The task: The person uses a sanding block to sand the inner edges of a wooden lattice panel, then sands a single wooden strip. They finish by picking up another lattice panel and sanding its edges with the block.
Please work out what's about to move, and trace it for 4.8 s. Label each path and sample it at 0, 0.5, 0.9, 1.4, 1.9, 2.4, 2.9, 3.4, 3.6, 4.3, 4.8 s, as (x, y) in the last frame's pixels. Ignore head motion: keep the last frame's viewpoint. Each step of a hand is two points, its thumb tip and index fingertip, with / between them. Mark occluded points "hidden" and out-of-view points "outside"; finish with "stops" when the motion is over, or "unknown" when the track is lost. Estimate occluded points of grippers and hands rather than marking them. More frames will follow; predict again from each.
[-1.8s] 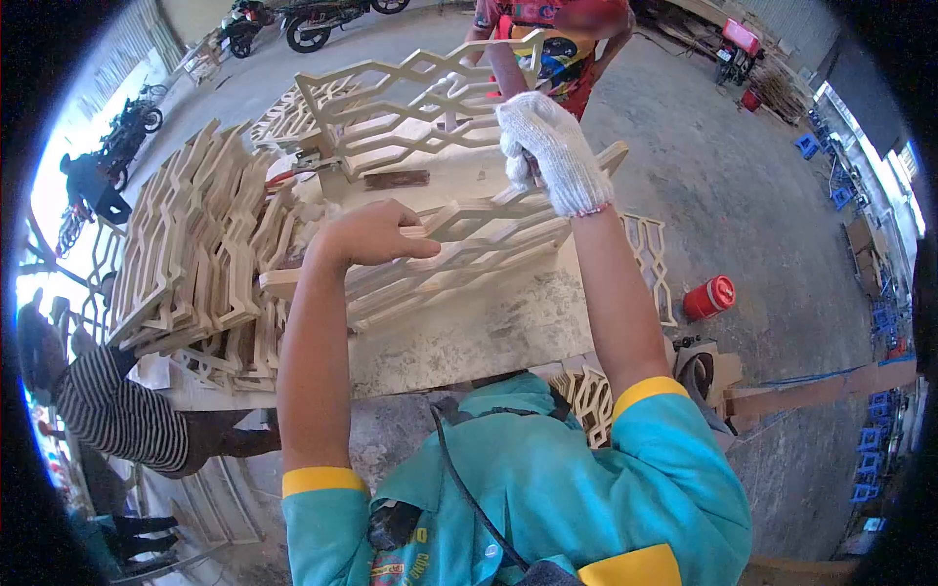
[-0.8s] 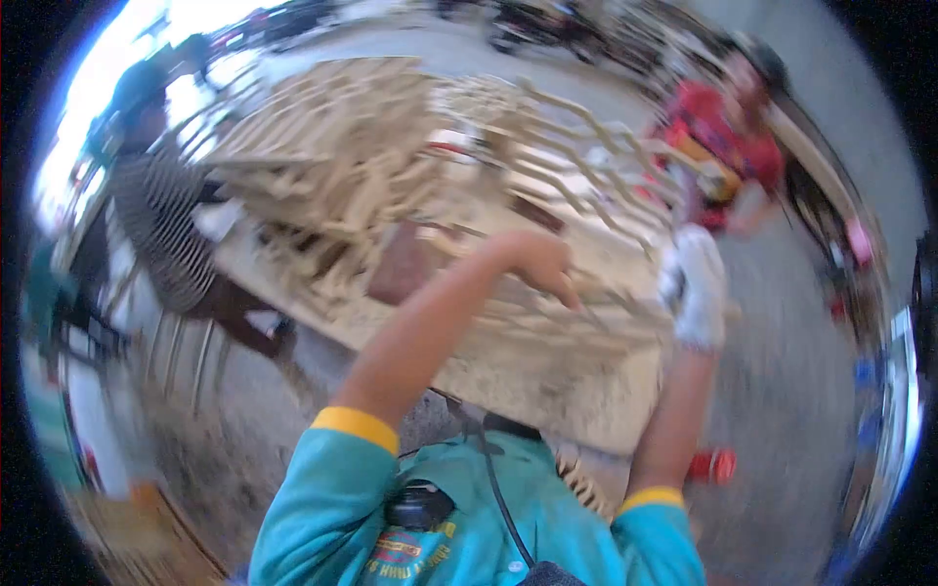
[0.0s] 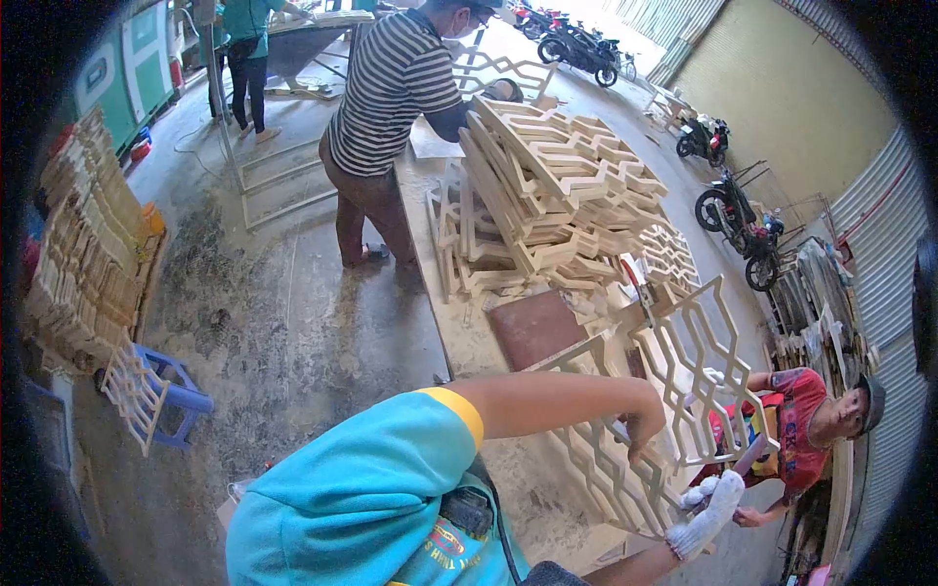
wooden lattice panel: (608, 454) (636, 473) (640, 489) (623, 495) (622, 501) (619, 501) (642, 507) (669, 474) (668, 476) (664, 461) (658, 449)
reddish-brown sanding stick: (744, 460) (769, 490) (749, 505) (733, 514) (721, 518) (731, 517) (741, 515) (658, 547) (637, 537) (626, 516) (635, 498)
left hand: (623, 466)/(621, 440) (634, 467)/(631, 440) (627, 470)/(635, 447) (609, 479)/(622, 457) (601, 489)/(618, 462) (599, 490)/(617, 464) (631, 503)/(647, 491) (669, 458)/(672, 441) (668, 461)/(673, 442) (674, 457)/(682, 435) (676, 442)/(683, 424)
right hand: (734, 479)/(724, 481) (735, 499)/(734, 501) (717, 513)/(720, 513) (700, 535)/(705, 528) (694, 547)/(693, 535) unknown

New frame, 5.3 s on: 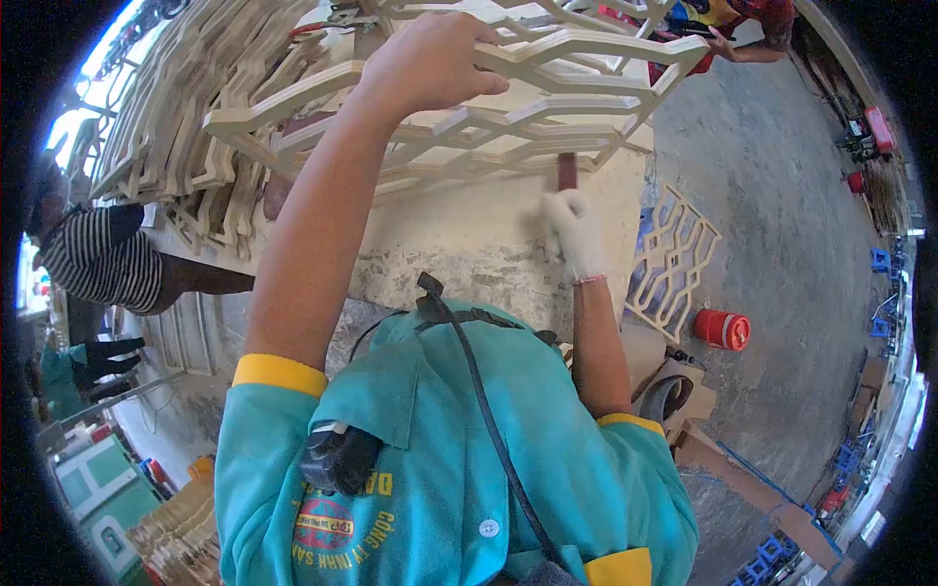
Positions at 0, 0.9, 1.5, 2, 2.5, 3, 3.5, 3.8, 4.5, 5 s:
wooden lattice panel: (462, 120) (473, 119) (468, 123) (471, 124) (469, 121) (421, 121) (418, 125) (411, 127) (483, 131) (482, 132)
reddish-brown sanding stick: (567, 176) (571, 171) (585, 167) (584, 169) (600, 179) (595, 171) (594, 173) (605, 173) (604, 181) (609, 185)
left hand: (494, 83)/(490, 43) (495, 78)/(496, 41) (494, 83)/(495, 45) (495, 89)/(493, 48) (496, 89)/(490, 48) (484, 94)/(481, 74) (490, 97)/(484, 75) (482, 102)/(481, 84) (512, 112)/(497, 76) (507, 110)/(494, 77)
right hand: (547, 199)/(550, 213) (575, 202)/(584, 217) (596, 187)/(592, 201) (594, 185)/(589, 202) (611, 191)/(609, 210) (589, 207)/(593, 189) (568, 198)/(601, 168) (600, 211)/(627, 186) (590, 213)/(608, 215) (583, 211)/(604, 211)

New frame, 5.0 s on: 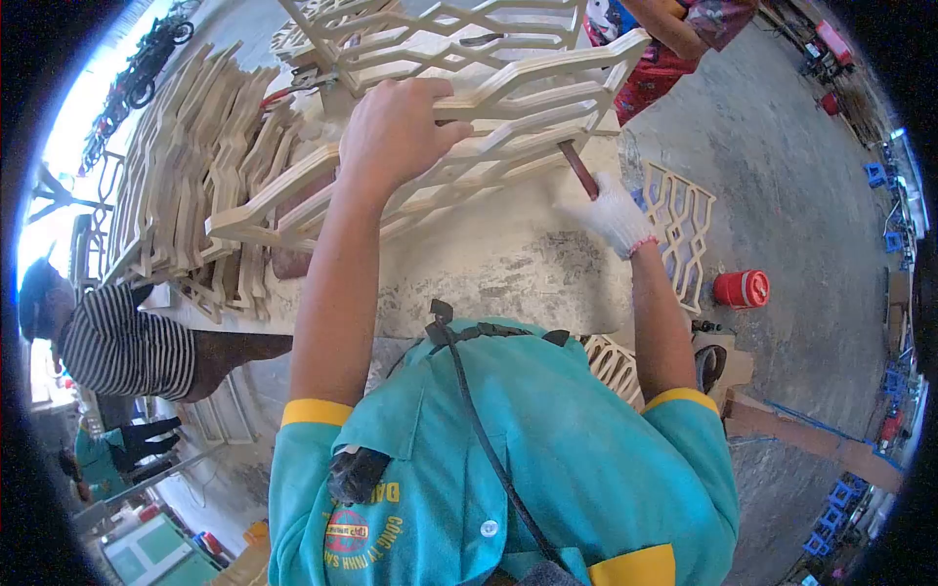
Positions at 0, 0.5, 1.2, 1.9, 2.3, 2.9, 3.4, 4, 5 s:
wooden lattice panel: (447, 154) (443, 151) (427, 163) (434, 165) (443, 157) (445, 162) (435, 166) (416, 150) (403, 171)
reddish-brown sanding stick: (582, 173) (542, 180) (494, 192) (569, 187) (579, 137) (580, 129) (541, 136) (488, 205) (412, 192)
left hand: (463, 128)/(445, 102) (458, 124)/(442, 96) (453, 122)/(444, 87) (397, 164)/(368, 159) (408, 155)/(384, 142) (413, 166)/(390, 148) (408, 162)/(384, 146) (364, 143)/(335, 136) (400, 163)/(372, 89)
right hand: (564, 203)/(585, 199) (556, 203)/(556, 179) (501, 231)/(501, 208) (574, 247)/(576, 218) (596, 184)/(595, 180) (584, 153)/(582, 156) (571, 131)/(579, 152) (515, 244)/(513, 233) (461, 169)/(425, 194)

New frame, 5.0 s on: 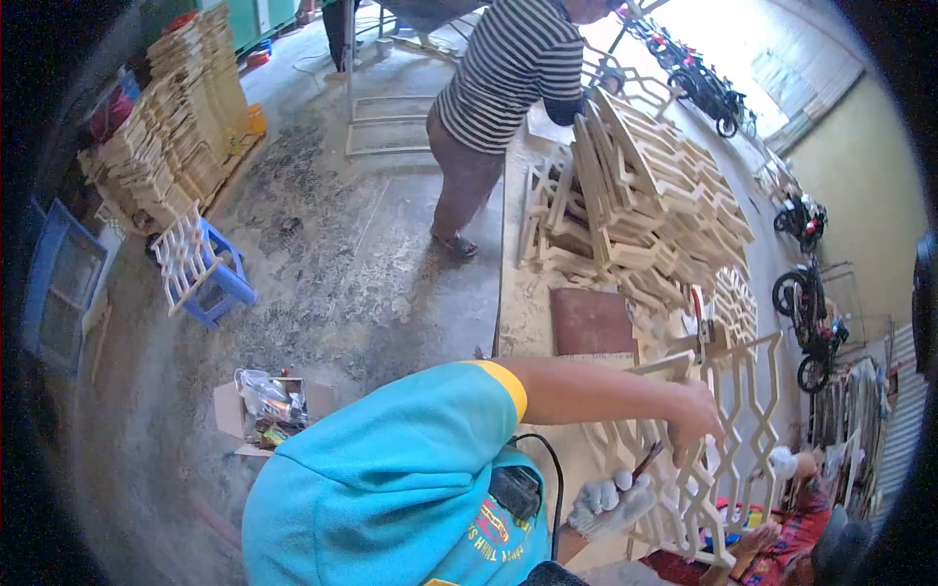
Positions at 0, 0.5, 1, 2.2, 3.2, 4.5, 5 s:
wooden lattice panel: (660, 461) (657, 469) (648, 468) (668, 460) (653, 442) (612, 431) (612, 440)
reddish-brown sanding stick: (643, 464) (657, 510) (682, 471) (637, 494) (619, 454) (597, 417) (566, 412)
left hand: (669, 466)/(711, 443) (680, 480)/(710, 451) (711, 460)/(718, 429) (669, 387)/(659, 378) (644, 398)/(640, 393) (641, 394)/(638, 374) (651, 389)/(654, 379)
right hand: (653, 495)/(644, 476) (657, 542)/(656, 501) (694, 491)/(685, 464) (594, 498)/(590, 514) (577, 461)/(565, 477) (534, 444)/(539, 466) (508, 438)/(524, 443)

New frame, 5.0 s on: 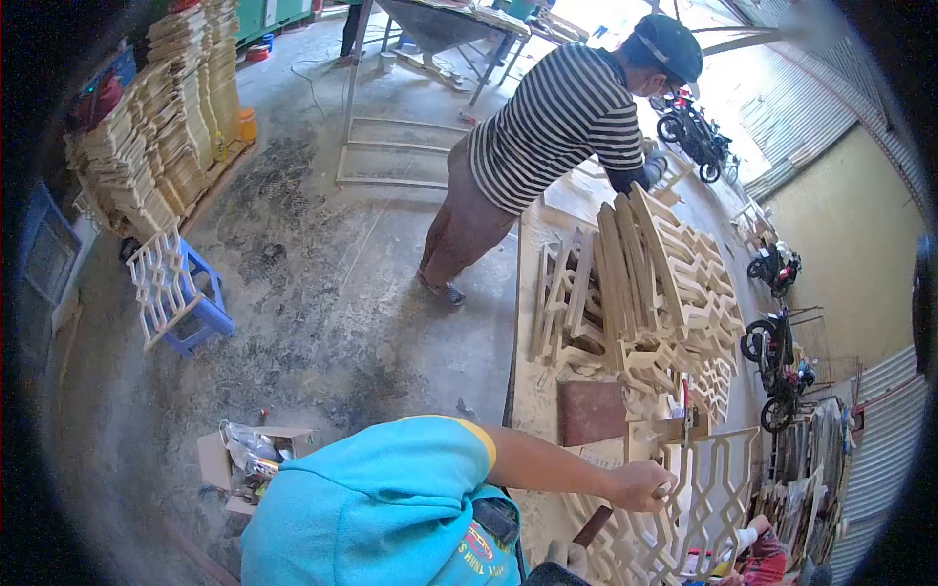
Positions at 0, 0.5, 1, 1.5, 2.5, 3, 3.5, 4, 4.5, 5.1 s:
wooden lattice panel: (623, 542) (620, 539) (622, 539) (654, 538) (653, 543) (651, 536) (653, 535) (655, 529) (642, 540) (643, 541)
reddish-brown sanding stick: (592, 527) (589, 521) (598, 533) (613, 532) (594, 517) (582, 528) (593, 521) (593, 500) (589, 501) (586, 498)
right hand: (546, 550)/(556, 550) (564, 528)/(554, 539) (580, 535)/(569, 541) (593, 537)/(587, 544) (585, 536)/(576, 543) (565, 543)/(553, 549) (568, 533)/(558, 543) (569, 500)/(567, 508) (567, 493)/(567, 512) (561, 497)/(559, 515)

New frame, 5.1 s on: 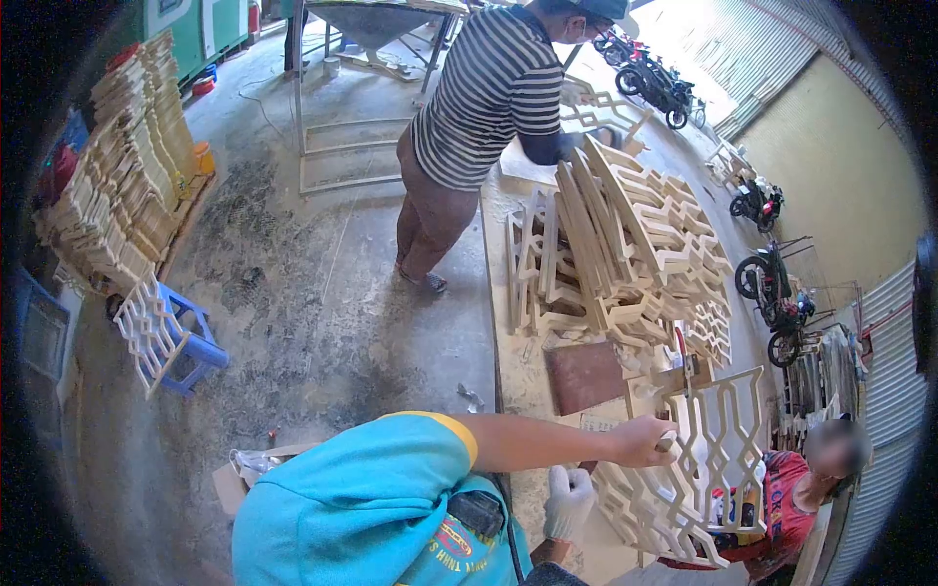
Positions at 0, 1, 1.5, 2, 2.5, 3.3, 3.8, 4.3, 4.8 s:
wooden lattice panel: (652, 505) (638, 510) (634, 502) (633, 498) (632, 490) (636, 501) (652, 507) (656, 510) (660, 518)
reddish-brown sanding stick: (586, 467) (582, 467) (578, 466) (578, 466) (583, 466) (590, 466) (586, 468) (583, 475) (602, 492)
right hand: (560, 470)/(561, 488) (557, 466)/(560, 485) (546, 466)/(553, 484) (545, 467)/(553, 484) (543, 467)/(551, 482) (559, 472)/(565, 488) (559, 472)/(563, 488) (553, 478)/(559, 492) (566, 500)/(569, 513)

